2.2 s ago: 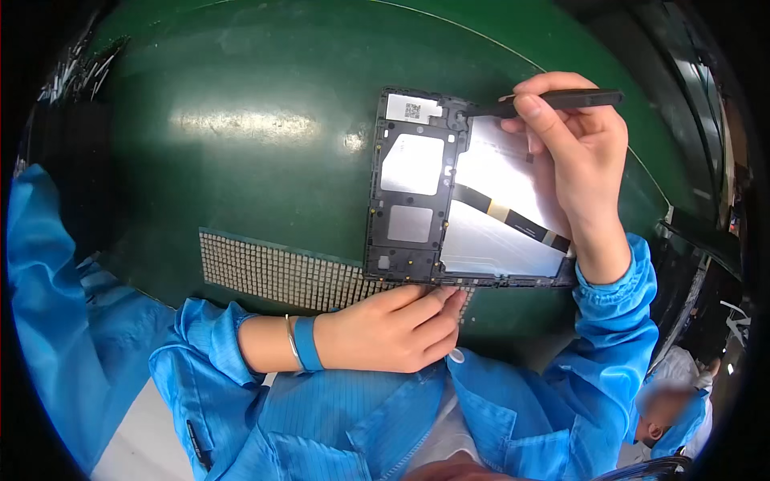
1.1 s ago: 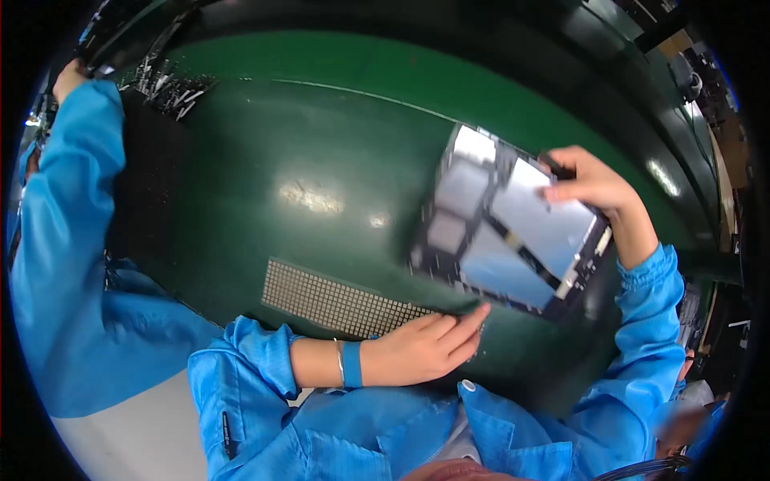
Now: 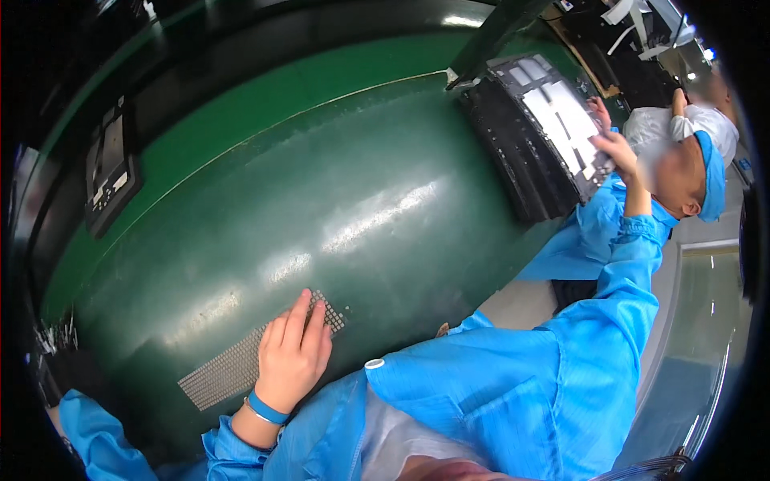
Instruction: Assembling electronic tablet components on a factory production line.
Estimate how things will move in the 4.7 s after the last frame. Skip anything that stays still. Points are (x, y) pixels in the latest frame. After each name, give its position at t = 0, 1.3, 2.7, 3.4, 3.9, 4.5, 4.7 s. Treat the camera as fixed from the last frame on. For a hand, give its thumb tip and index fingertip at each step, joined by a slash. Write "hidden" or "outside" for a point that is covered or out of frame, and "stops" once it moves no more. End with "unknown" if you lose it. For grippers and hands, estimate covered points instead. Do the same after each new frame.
black tweezers: hidden (377, 263) (296, 247) (302, 270) (358, 265) (361, 266) (357, 259)
tablet frame with silver backplate: (551, 120) (269, 229) stops
left hand: (319, 329)/(319, 305) (345, 332)/(336, 306) (339, 326)/(328, 301) (338, 333)/(327, 307) (339, 332)/(323, 304) stops
right hand: (591, 139)/(590, 141) (361, 288)/(354, 270) (289, 266)/(279, 253) (322, 291)/(308, 272) (342, 287)/(337, 270) (350, 290)/(344, 275) (349, 283)/(342, 265)

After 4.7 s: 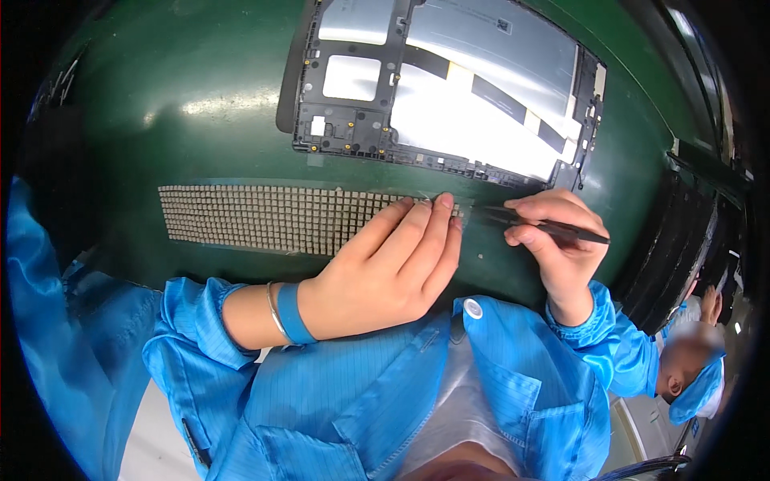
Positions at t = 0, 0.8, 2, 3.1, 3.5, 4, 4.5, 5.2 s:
black tweezers: (541, 224) (530, 231) (491, 173) (526, 233) (538, 238) (600, 210) (589, 211) (527, 240)
left hand: (439, 258)/(444, 224) (437, 261)/(445, 221) (438, 263)/(441, 228) (426, 253)/(442, 226) (425, 257)/(448, 232) (424, 255)/(448, 233) (420, 255)/(449, 235) (427, 256)/(446, 232)
right hand: (507, 235)/(518, 210) (490, 237)/(500, 217) (470, 221)/(480, 200) (490, 237)/(500, 219) (498, 242)/(503, 224) (579, 204)/(583, 190) (563, 205)/(573, 190) (490, 245)/(504, 228)

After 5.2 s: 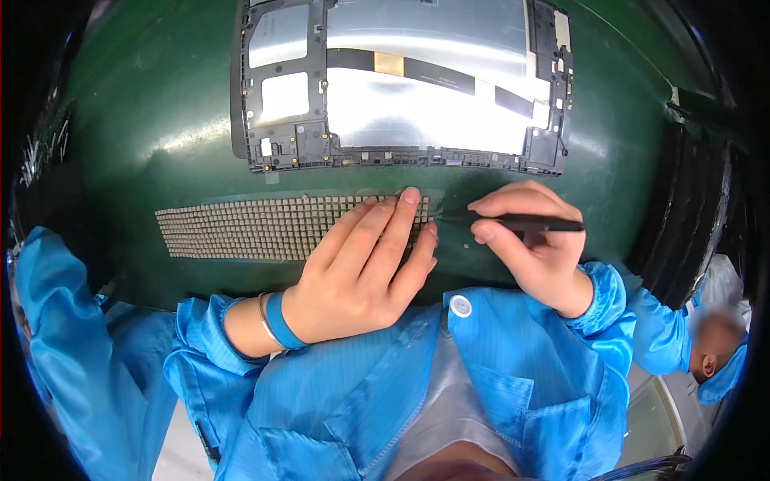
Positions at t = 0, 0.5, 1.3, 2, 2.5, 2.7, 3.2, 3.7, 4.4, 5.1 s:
black tweezers: (511, 221) (505, 224) (596, 181) (595, 194) (596, 192) (598, 198) (516, 209) (503, 207) outside outside
right hand: (472, 232)/(483, 211) (466, 232)/(471, 212) (562, 180)/(568, 162) (550, 192)/(566, 170) (551, 190)/(565, 167) (543, 195)/(564, 171) (478, 221)/(483, 202) (467, 220)/(471, 202) outside outside

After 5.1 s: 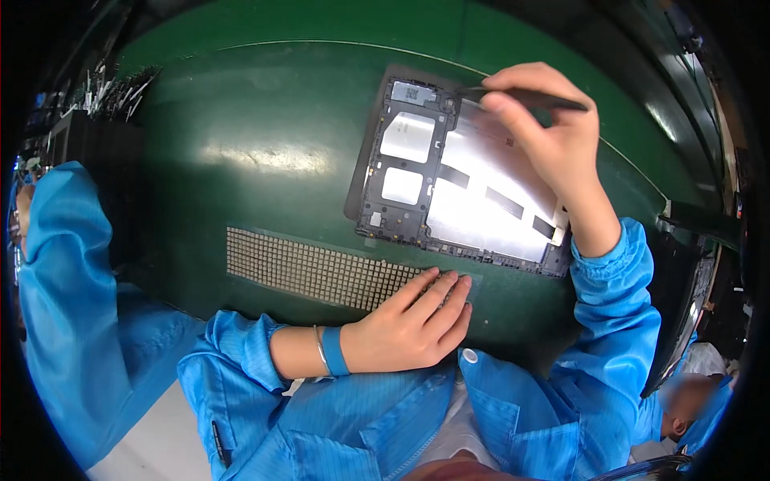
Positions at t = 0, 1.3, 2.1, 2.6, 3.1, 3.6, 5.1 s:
black tweezers: (525, 96) (694, 347) (658, 387) hidden hidden hidden (499, 293)
tablet frame with silver backplate: hidden (690, 304) (672, 306) (674, 303) (571, 165) (483, 169) (476, 186)
left hand: (448, 325)/(458, 308) (420, 315)/(446, 300) (413, 304)/(443, 293) (410, 303)/(441, 292) (416, 304)/(448, 289) (380, 226)/(370, 132) (414, 323)/(433, 297)
right hand: (490, 97)/(491, 81) (676, 318)/(691, 316) (661, 372)/(663, 360) (650, 380)/(649, 373) (616, 293)/(621, 271) (577, 183)/(596, 160) (476, 299)/(482, 284)

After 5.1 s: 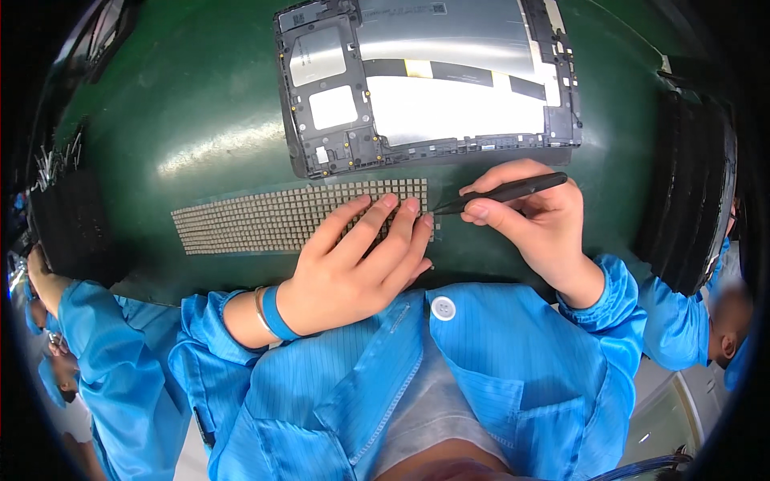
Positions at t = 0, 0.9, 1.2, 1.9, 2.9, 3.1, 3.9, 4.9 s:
black tweezers: (500, 194) (493, 124) (496, 124) (517, 188) (532, 167) (528, 139) (519, 149) (501, 202)
left hand: (410, 258)/(420, 221) (415, 255)/(429, 222) (415, 253)/(428, 222) (425, 252)/(430, 222) (407, 260)/(426, 230) (409, 257)/(422, 235) stops
right hand: (472, 209)/(474, 188) (470, 137)/(470, 113) (471, 138)/(472, 113) (485, 208)/(492, 184) (497, 181)/(505, 157) (502, 150)/(509, 124) (480, 164)/(487, 138) (474, 219)/(478, 200)

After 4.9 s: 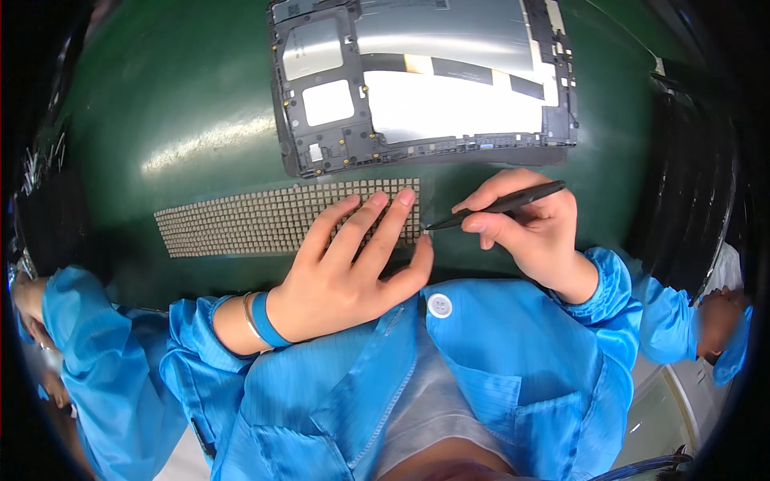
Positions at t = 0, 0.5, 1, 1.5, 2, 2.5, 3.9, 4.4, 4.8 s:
black tweezers: (497, 206) (589, 131) (581, 140) (488, 208) (492, 209) (610, 140) (485, 214) (488, 216) (492, 215)
left hand: (399, 257)/(412, 238) (396, 261)/(409, 240) (396, 259)/(410, 240) (392, 261)/(411, 242) (398, 260)/(420, 246) (386, 253)/(413, 236) (398, 269)/(410, 244) (405, 272)/(414, 242) (408, 281)/(423, 245)
right hand: (470, 224)/(474, 203) (573, 138)/(574, 118) (563, 146)/(568, 125) (457, 228)/(464, 204) (458, 232)/(468, 212) (596, 145)/(599, 127) (451, 232)/(463, 212) (454, 235)/(466, 213) (459, 236)/(469, 215)

